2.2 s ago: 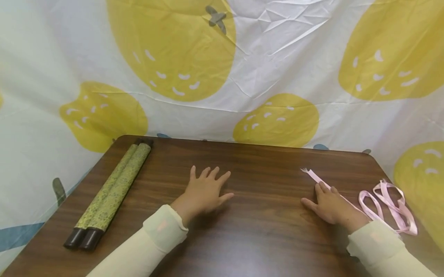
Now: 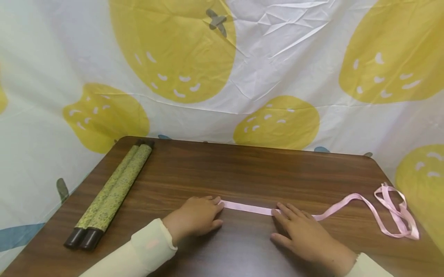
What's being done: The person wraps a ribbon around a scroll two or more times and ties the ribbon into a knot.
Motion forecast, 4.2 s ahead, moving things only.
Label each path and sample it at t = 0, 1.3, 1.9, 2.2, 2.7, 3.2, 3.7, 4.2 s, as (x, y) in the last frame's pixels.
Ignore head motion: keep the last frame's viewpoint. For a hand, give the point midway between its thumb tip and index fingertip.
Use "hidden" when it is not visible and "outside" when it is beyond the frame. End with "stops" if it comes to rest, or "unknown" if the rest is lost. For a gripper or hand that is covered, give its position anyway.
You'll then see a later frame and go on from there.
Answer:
green patterned scroll: (115, 189) (115, 189) (115, 189) (115, 189) (124, 187) (129, 187) (170, 186) (220, 201)
pink ribbon: (333, 209) (278, 213) stops
left hand: (220, 208) (161, 196) (139, 166) (136, 170) (132, 176) (136, 175) (176, 173) (224, 190)

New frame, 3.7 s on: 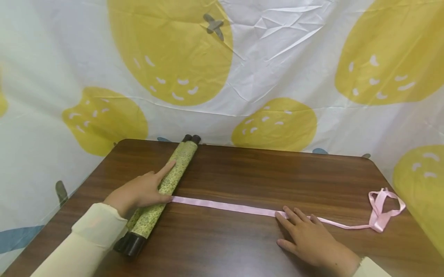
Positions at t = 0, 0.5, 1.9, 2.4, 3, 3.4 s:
green patterned scroll: (166, 187) (216, 201) (218, 207) (221, 205) (235, 209) (246, 210)
left hand: (175, 175) (222, 191) (178, 200) (179, 201) (172, 202) (160, 200)
right hand: (268, 221) (268, 222) (204, 224) (200, 221) (216, 224) (238, 229)

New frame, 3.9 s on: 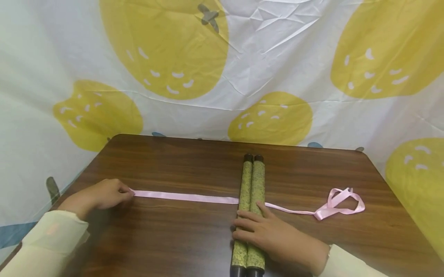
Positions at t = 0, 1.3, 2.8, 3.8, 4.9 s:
pink ribbon: (232, 201) (227, 199) (238, 202) (237, 202) (270, 205)
left hand: (137, 191) (124, 182) (233, 197) (224, 198) (227, 196)
right hand: (243, 230) (246, 234) (273, 203) (286, 204) (290, 208)

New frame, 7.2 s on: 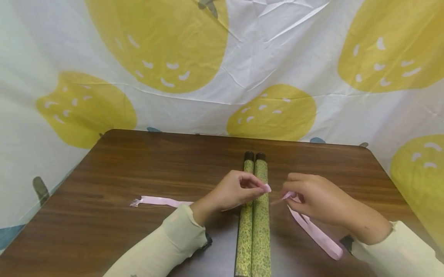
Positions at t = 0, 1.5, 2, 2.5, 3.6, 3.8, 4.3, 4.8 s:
pink ribbon: (284, 198) (270, 193) (268, 191) stops
left hand: (260, 187) (260, 192) (257, 192) (257, 194) stops
right hand: (276, 196) (254, 182) (261, 177) (259, 191) (259, 188) (256, 192) (258, 190) (261, 195)

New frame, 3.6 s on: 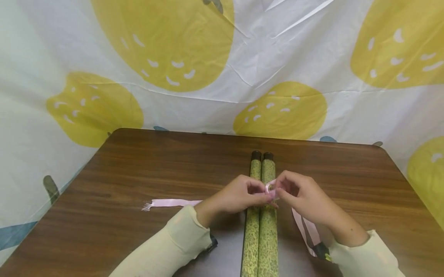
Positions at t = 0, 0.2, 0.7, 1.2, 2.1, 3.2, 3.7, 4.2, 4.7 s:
pink ribbon: (271, 192) (272, 192) (272, 191) (275, 191) (286, 192) (298, 205) (300, 212) (297, 210) (272, 197)
right hand: (266, 188) (264, 192) (265, 191) (268, 196) (296, 173) (353, 211) (350, 225) (300, 204) (261, 198)

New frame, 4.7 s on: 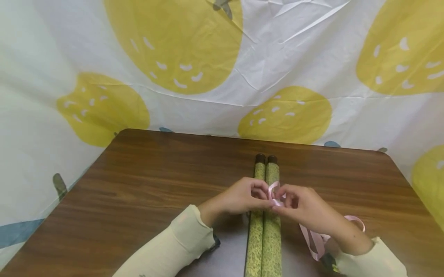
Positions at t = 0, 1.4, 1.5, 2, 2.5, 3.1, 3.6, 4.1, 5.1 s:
pink ribbon: (277, 200) (275, 200) (275, 200) (275, 200) (271, 202) (270, 202) (266, 201) stops
left hand: (265, 198) (266, 191) (266, 191) (266, 203) (262, 210) (255, 203) (253, 195) (252, 194) (247, 197)

